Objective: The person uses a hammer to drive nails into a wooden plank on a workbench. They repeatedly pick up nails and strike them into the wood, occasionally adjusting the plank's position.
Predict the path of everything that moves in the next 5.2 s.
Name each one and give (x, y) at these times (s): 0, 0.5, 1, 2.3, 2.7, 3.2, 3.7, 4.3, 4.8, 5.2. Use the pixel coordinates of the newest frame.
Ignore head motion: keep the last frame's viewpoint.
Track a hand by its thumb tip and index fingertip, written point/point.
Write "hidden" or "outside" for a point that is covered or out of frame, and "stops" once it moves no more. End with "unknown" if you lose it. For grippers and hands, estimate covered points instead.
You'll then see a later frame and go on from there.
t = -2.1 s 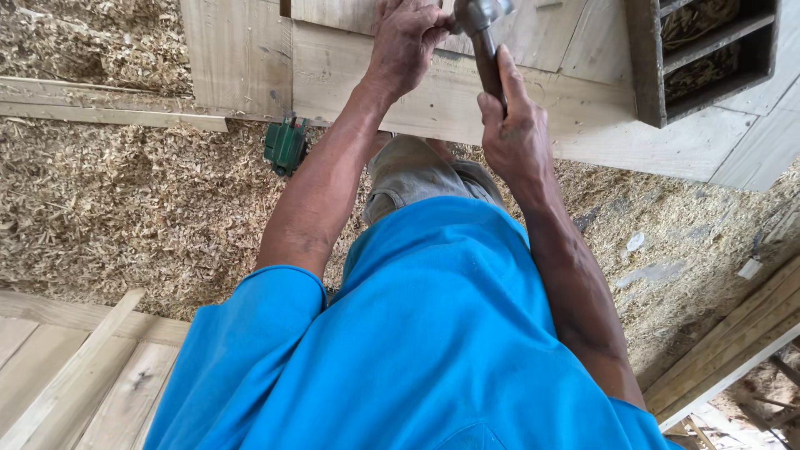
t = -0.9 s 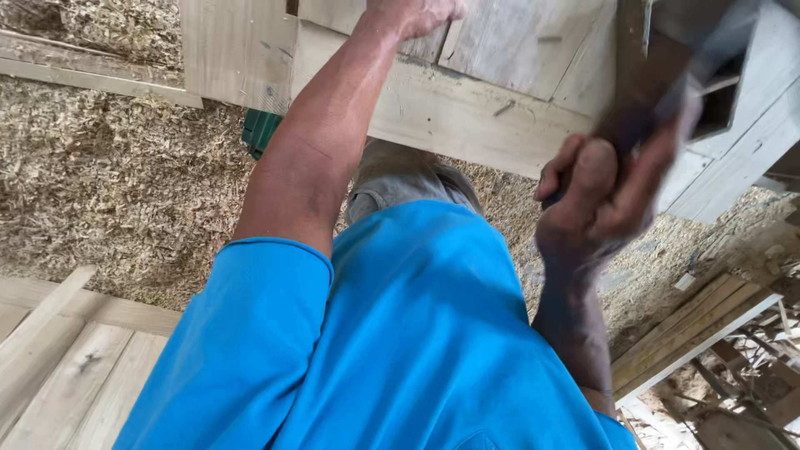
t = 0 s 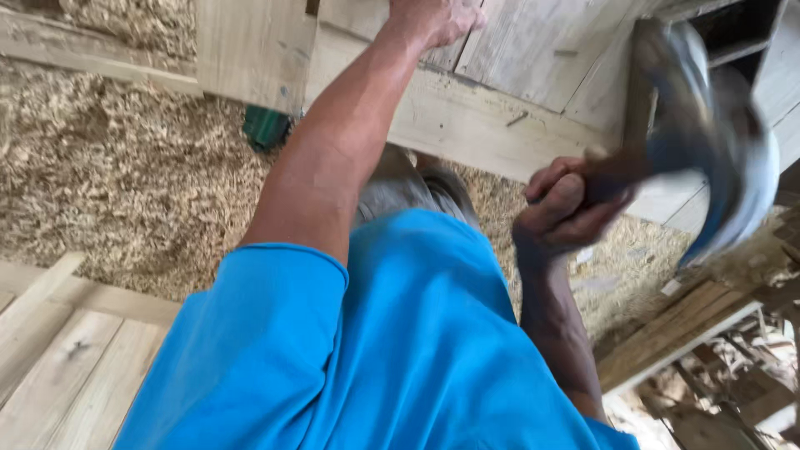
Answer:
claw hammer: (669, 150) (605, 233) (587, 180) (590, 188) (593, 186) (589, 186) (671, 151) (637, 130) (761, 183) (788, 188)
single steel nail: (516, 119) (516, 119) (516, 119) (581, 86) (591, 102) (586, 101) (581, 100) (571, 92) hidden hidden
right hand: (540, 149)/(564, 121) (512, 156)/(517, 155) (553, 207)/(554, 209) (571, 218)/(569, 225) (573, 218)/(570, 218) (570, 218)/(564, 222) (639, 195)/(656, 171) (619, 173)/(654, 145) (706, 216)/(756, 196) (713, 207)/(728, 184)

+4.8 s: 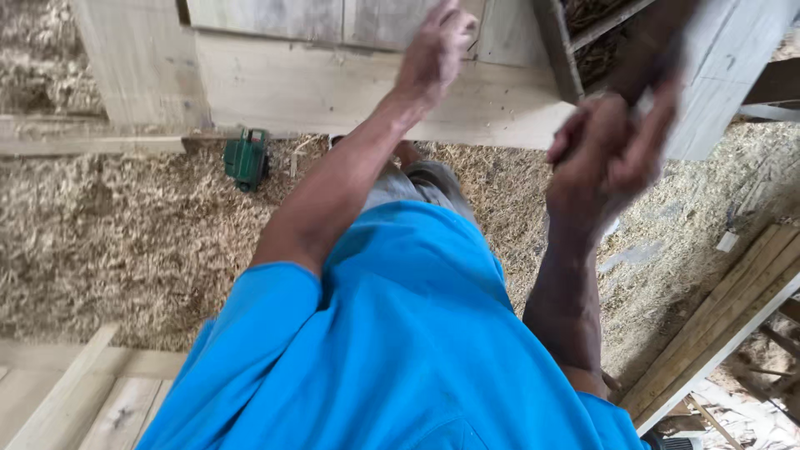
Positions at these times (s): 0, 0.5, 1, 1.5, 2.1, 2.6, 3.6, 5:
claw hammer: (650, 50) (688, 47) (687, 82) (625, 89) (501, 92) (531, 99) (537, 63) (438, 36)
small dark nail: hidden hidden hidden hidden (342, 83) (365, 71) hidden (411, 27)
right hand: (605, 109)/(656, 70) (615, 99)/(627, 69) (584, 121)/(627, 86) (535, 136)/(549, 111) (502, 123)/(517, 98) (543, 134)/(542, 116) (546, 108)/(551, 75) (454, 93)/(467, 52)

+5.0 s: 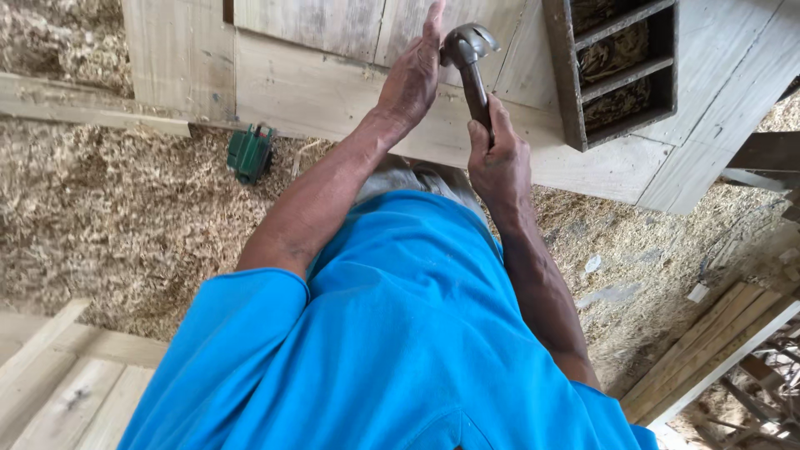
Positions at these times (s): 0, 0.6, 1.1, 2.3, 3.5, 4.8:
claw hammer: (470, 70) (498, 45) (479, 48) (529, 45) (523, 145) (468, 99)
left hand: (436, 49)/outside (441, 59)/(435, 54) (437, 58)/(431, 63) (297, 21)/outside (271, 46)/(249, 16) (257, 8)/outside
right hand: (477, 123)/(494, 88) (495, 104)/(513, 68) (490, 100)/(499, 70) (498, 113)/(520, 73) (478, 165)/(502, 139) outside

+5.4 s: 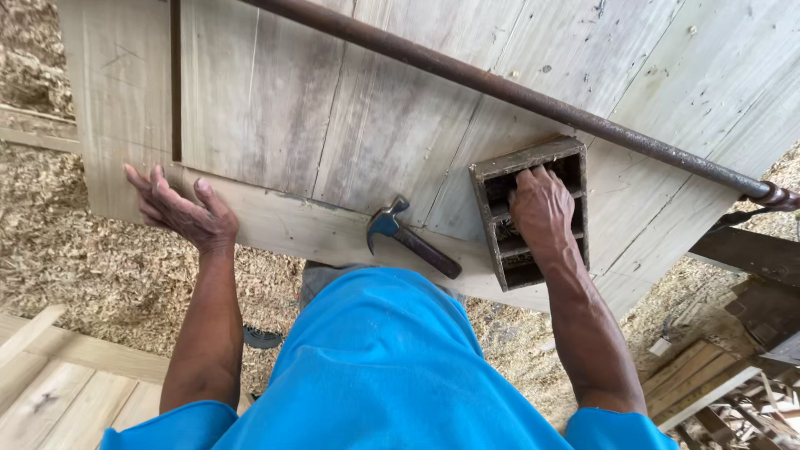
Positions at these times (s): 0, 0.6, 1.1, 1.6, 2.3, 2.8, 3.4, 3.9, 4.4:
claw hammer: (408, 238) (408, 238) (408, 238) (408, 238) (399, 244) (464, 208) (540, 86) (516, 77) (528, 42)
bunch of nails: hidden (526, 192) (379, 159) (377, 167) stops
left hand: (196, 184)/(154, 169) (194, 185)/(154, 174) (318, 213)/(311, 196) (327, 222)/(337, 209) (288, 147)/(287, 143) (491, 1)/outside (496, 4)/outside (498, 2)/(496, 1) (417, 68)/(430, 49)
right hand: (511, 193)/(521, 184) (520, 199)/(527, 195) (381, 178)/(384, 174) (344, 221)/(347, 214) (391, 271)/(414, 252) (424, 235)/(423, 235) (484, 121)/(483, 136) (480, 108)/(487, 123) (483, 95)/(485, 107)

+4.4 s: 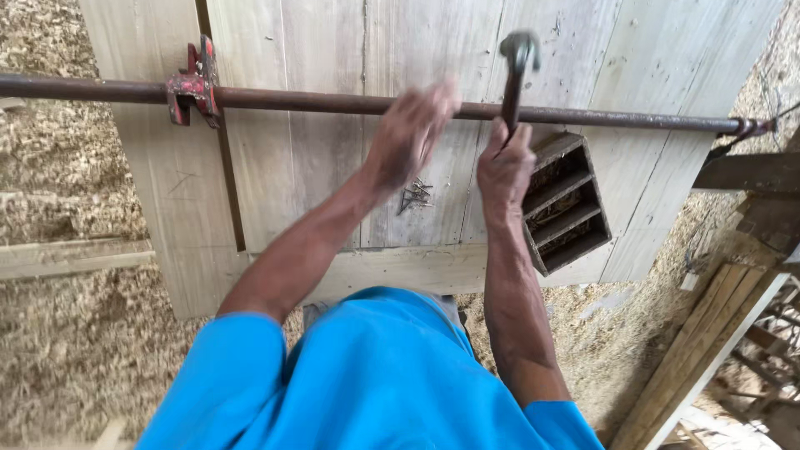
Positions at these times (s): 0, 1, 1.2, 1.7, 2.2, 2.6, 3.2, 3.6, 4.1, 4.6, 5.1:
claw hammer: (515, 77) (572, 129) (501, 83) (532, 80) (502, 97) (511, 156) (355, 236) (317, 252) (306, 259) (244, 232) (233, 149)
left hand: (442, 126)/(452, 111) (375, 201)/(384, 188) (370, 206)/(375, 190) (320, 193)/(325, 184) (283, 204)/(276, 198) (245, 373)/(239, 372) outside/(158, 449) outside outside (183, 16)/(188, 19) (212, 32)/(212, 29)
right hand: (501, 133)/(502, 141) (505, 174)/(498, 171) (493, 147)/(491, 150) (505, 145)/(499, 155) (483, 138)/(484, 157) (484, 171)/(473, 188) (337, 283)/(347, 298) (268, 296)/(288, 309) (247, 299)/(258, 317) (158, 252)/(155, 262) (114, 141)/(132, 165)

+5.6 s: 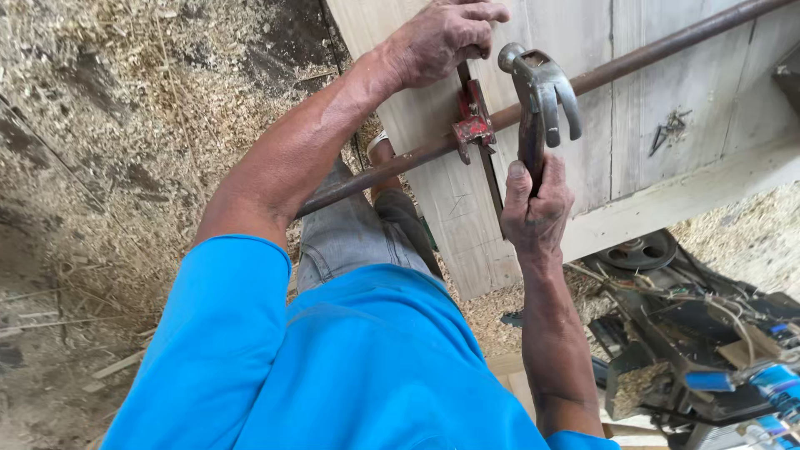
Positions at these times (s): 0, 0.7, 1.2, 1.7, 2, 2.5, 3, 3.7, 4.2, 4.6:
claw hammer: (535, 115) (510, 118) (585, 54) (589, 59) (659, 159) (564, 115) (601, 137) (536, 69) (650, 112) (577, 82)
left hand: (484, 54)/(481, 51) (471, 46)/(468, 41) (420, 13)/outside unknown
right hand: (518, 162)/(526, 159) (518, 160)/(530, 150) (551, 124)/(565, 113) (572, 143)/(562, 140) (607, 211)/(584, 189) (549, 161)/(557, 142) (554, 168)/(548, 159) (541, 130)/(549, 132) (596, 167)/(590, 163) (570, 150)/(568, 151)

